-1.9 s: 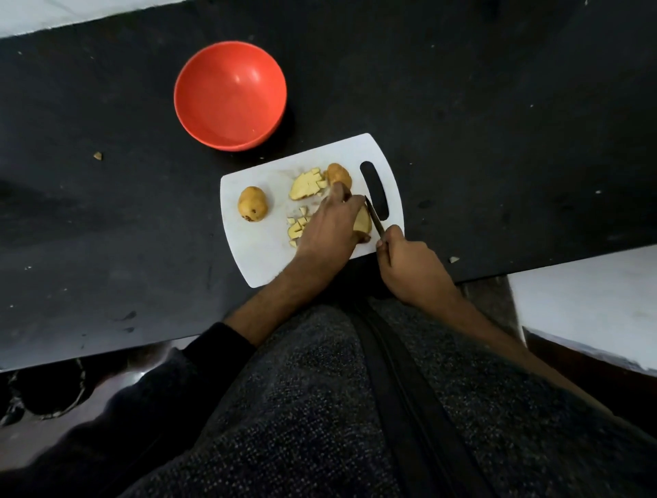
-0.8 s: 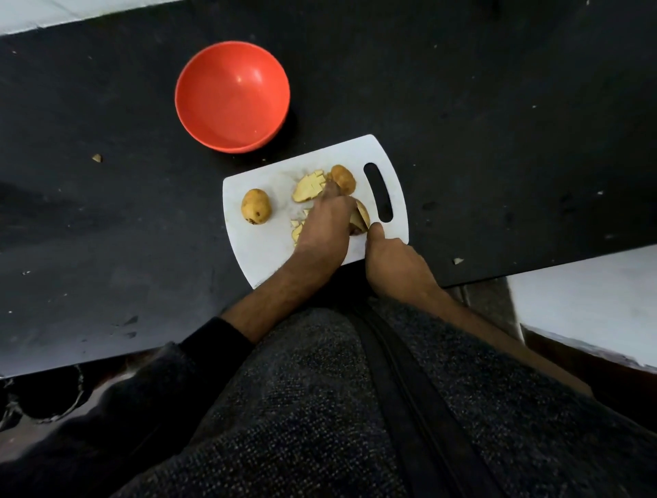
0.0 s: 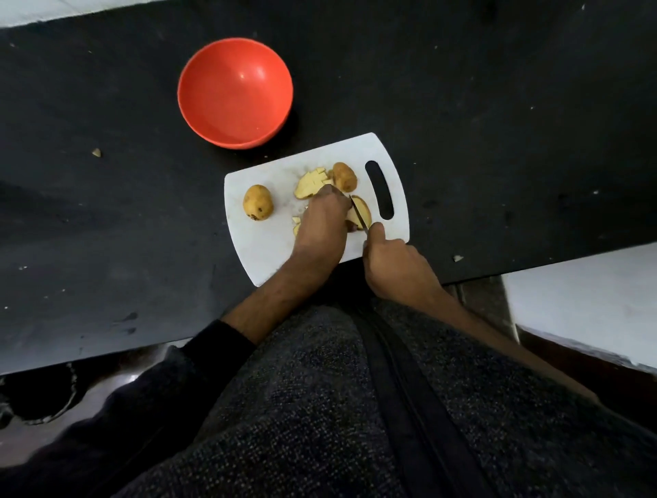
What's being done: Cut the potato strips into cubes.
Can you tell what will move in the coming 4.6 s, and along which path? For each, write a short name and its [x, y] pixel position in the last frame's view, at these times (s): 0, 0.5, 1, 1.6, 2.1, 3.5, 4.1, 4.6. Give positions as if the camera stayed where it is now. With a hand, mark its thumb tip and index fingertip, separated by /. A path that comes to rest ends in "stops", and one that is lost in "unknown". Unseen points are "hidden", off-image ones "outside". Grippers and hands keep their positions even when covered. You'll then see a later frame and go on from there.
black-handled knife: [363, 223] [359, 221] [374, 249] [390, 228] [372, 220] [359, 222] stops
left hand: [346, 219]/[345, 216] [348, 209]/[347, 202] [341, 219]/[342, 217] [365, 218]/[358, 190] [348, 217]/[339, 197] [344, 215]/[338, 203] [341, 218]/[338, 208] [344, 223]/[334, 203]
right hand: [370, 248]/[373, 242] [365, 247]/[367, 235] [381, 270]/[393, 272] [395, 246]/[406, 253] [374, 237]/[384, 241] [368, 245]/[371, 243] [368, 257]/[370, 246] [363, 245]/[373, 247]

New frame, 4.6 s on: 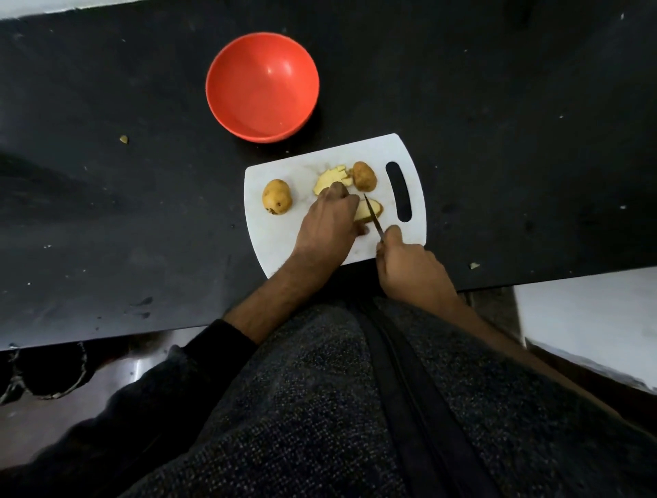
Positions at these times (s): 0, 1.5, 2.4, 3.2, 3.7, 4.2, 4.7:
black-handled knife: [378, 225] [363, 223] [360, 226] [388, 229] [390, 226] [389, 219] [393, 191]
thick oval potato slice: [366, 211] [365, 211] [365, 211] [363, 210] [369, 213] [359, 216] [357, 221]
left hand: [361, 223]/[353, 202] [338, 222]/[339, 223] [333, 216]/[340, 218] [337, 218]/[338, 217] [363, 222]/[365, 201] [367, 224]/[358, 199] [361, 183]/[372, 146]
right hand: [379, 245]/[389, 248] [370, 251]/[372, 237] [365, 253]/[370, 243] [392, 248]/[404, 253] [398, 242]/[403, 241] [393, 235]/[404, 240] [395, 206]/[403, 213]

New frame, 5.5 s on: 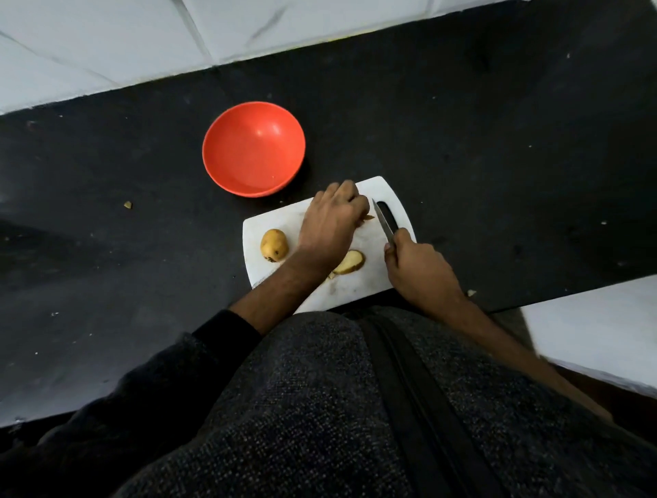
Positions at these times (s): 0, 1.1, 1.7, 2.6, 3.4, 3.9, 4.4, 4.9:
black-handled knife: [386, 227] [376, 230] [371, 233] [372, 229] [380, 254] [371, 234] [364, 226] [364, 226]
left hand: [353, 217]/[356, 214] [366, 233]/[354, 215] [362, 229]/[356, 210] [355, 225]/[355, 212] [353, 223]/[352, 209] [352, 225]/[351, 215] stops
right hand: [388, 242]/[397, 250] [378, 247]/[386, 249] [374, 249]/[380, 250] [376, 250]/[382, 245] [387, 281]/[391, 268] [375, 250]/[382, 250] [369, 246]/[373, 240] [368, 245]/[371, 241]

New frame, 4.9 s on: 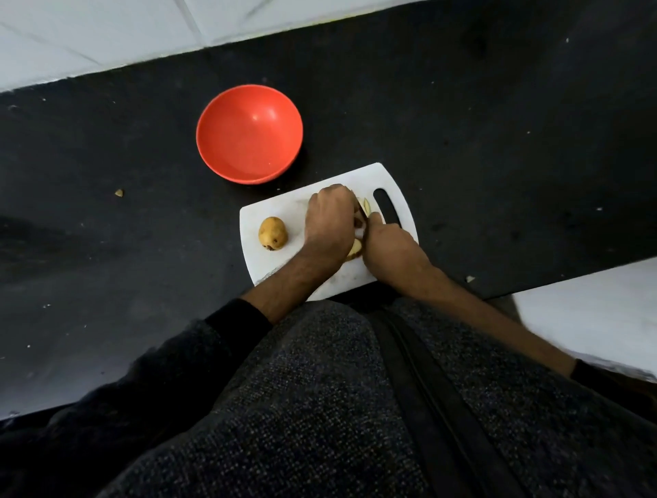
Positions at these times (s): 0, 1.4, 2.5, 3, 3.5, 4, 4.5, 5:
black-handled knife: [363, 214] [359, 217] [388, 220] [387, 230] [381, 232] [383, 225] [375, 225] [375, 222]
left hand: [347, 216]/[350, 213] [346, 217]/[348, 215] [338, 214]/[347, 216] [367, 213]/[352, 205] [355, 216]/[349, 213] [346, 222]/[349, 218] stops
right hand: [367, 232]/[370, 229] [363, 235]/[363, 230] [393, 233]/[402, 238] [394, 244]/[400, 249] [388, 246]/[397, 251] [390, 238]/[398, 242] [384, 240]/[388, 236] [393, 237]/[390, 231]

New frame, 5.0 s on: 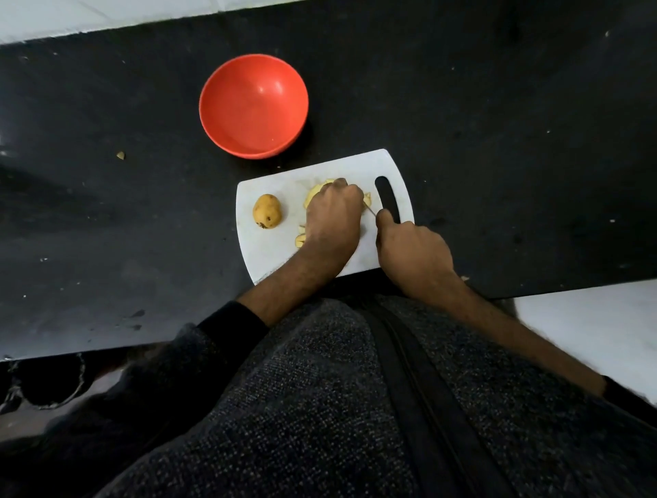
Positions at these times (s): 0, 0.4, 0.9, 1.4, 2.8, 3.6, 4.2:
black-handled knife: [372, 211] [370, 209] [360, 208] [361, 210] [359, 215] [370, 237] [354, 219]
potato end slice with brown skin: [365, 200] [365, 201] [358, 202] [359, 203] [356, 206] stops
left hand: [347, 207]/[351, 195] [347, 206]/[352, 197] [340, 210]/[340, 213] [340, 213]/[341, 209] [332, 216]/[340, 215] [337, 213]/[338, 211] [330, 214]/[334, 215]
right hand: [388, 227]/[386, 221] [385, 226]/[382, 220] [378, 224]/[374, 219] [374, 226]/[375, 228] [371, 228]/[371, 226] [383, 257]/[386, 255] [366, 234]/[365, 229]

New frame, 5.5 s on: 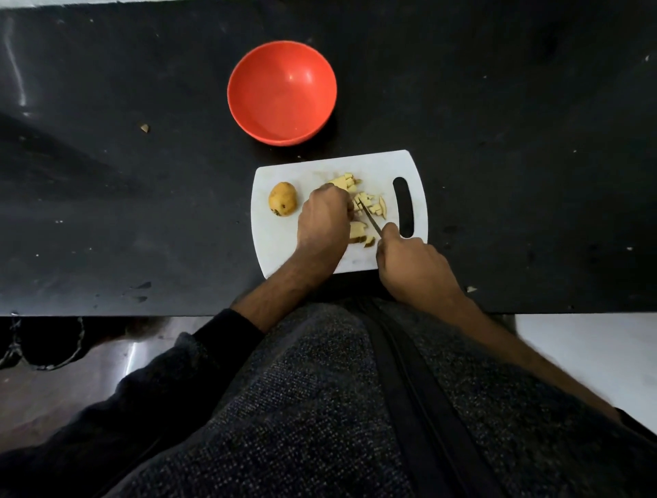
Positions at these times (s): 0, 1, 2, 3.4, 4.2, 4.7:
black-handled knife: [376, 225] [370, 237] [399, 229] [367, 202] [353, 207] [367, 200]
thick oval potato slice: [358, 233] [358, 233] [358, 233] [347, 234] stops
potato end slice with brown skin: [369, 204] [365, 205] [368, 205] [355, 205] stops
left hand: [338, 210]/[346, 214] [334, 214]/[348, 215] [351, 212]/[355, 206] [341, 240]/[342, 224] [333, 237]/[338, 219] [340, 235]/[339, 219]
right hand: [384, 244]/[389, 244] [382, 268]/[385, 258] [402, 242]/[411, 248] [367, 231]/[367, 220] [355, 231]/[359, 215] [367, 223]/[367, 209]

